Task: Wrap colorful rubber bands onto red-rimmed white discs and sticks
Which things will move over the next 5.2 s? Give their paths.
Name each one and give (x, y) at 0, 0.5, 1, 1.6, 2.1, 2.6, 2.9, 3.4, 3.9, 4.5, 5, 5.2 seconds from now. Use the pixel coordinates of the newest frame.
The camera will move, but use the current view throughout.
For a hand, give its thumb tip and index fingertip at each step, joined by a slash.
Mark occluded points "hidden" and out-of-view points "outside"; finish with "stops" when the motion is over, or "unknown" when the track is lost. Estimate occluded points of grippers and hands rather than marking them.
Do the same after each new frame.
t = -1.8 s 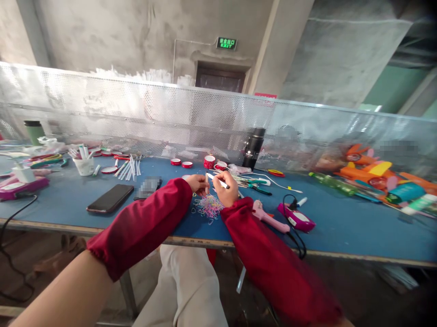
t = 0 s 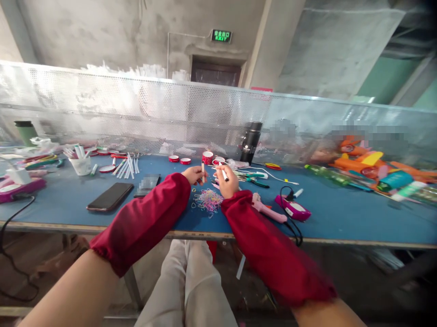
left hand: (207, 174)/(207, 176) (203, 168)/(204, 172) (204, 169)/(204, 174) (206, 176)/(207, 177) (212, 176)/(211, 177) (213, 174)/(213, 175) (214, 173)/(215, 174) (215, 173)/(214, 176) (192, 192)/(199, 176) (180, 198)/(191, 183) (213, 177)/(208, 178) (212, 177)/(207, 178)

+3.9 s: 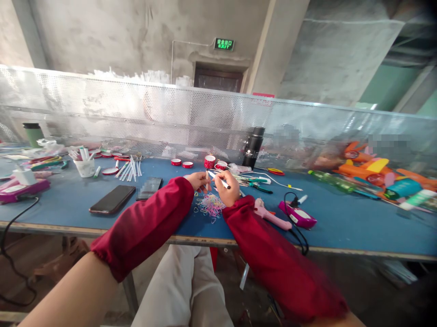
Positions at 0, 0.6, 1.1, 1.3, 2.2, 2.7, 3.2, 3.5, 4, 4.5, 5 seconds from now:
left hand: (195, 196)/(203, 180) (184, 202)/(195, 187) (216, 181)/(211, 182) (214, 181)/(210, 182) (205, 188)/(207, 182) (185, 204)/(192, 186) (206, 187)/(207, 182) (213, 181)/(211, 182) stops

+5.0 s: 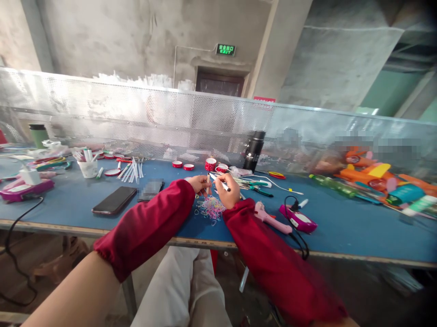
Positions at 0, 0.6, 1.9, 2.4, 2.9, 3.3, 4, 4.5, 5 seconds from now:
white pen with black end: (220, 182) (230, 180) (239, 179) (228, 179) (220, 184) stops
small stick wrapped with rubber bands: (208, 183) (208, 175) (198, 172) (208, 181) (206, 183) stops
left hand: (215, 185)/(212, 186) (212, 173)/(212, 177) (203, 166)/(204, 170) (212, 179)/(211, 177) (213, 184)/(210, 183) stops
right hand: (219, 179)/(218, 181) (224, 176)/(222, 177) (237, 173)/(229, 170) (224, 177)/(224, 175) (216, 181)/(215, 182) stops

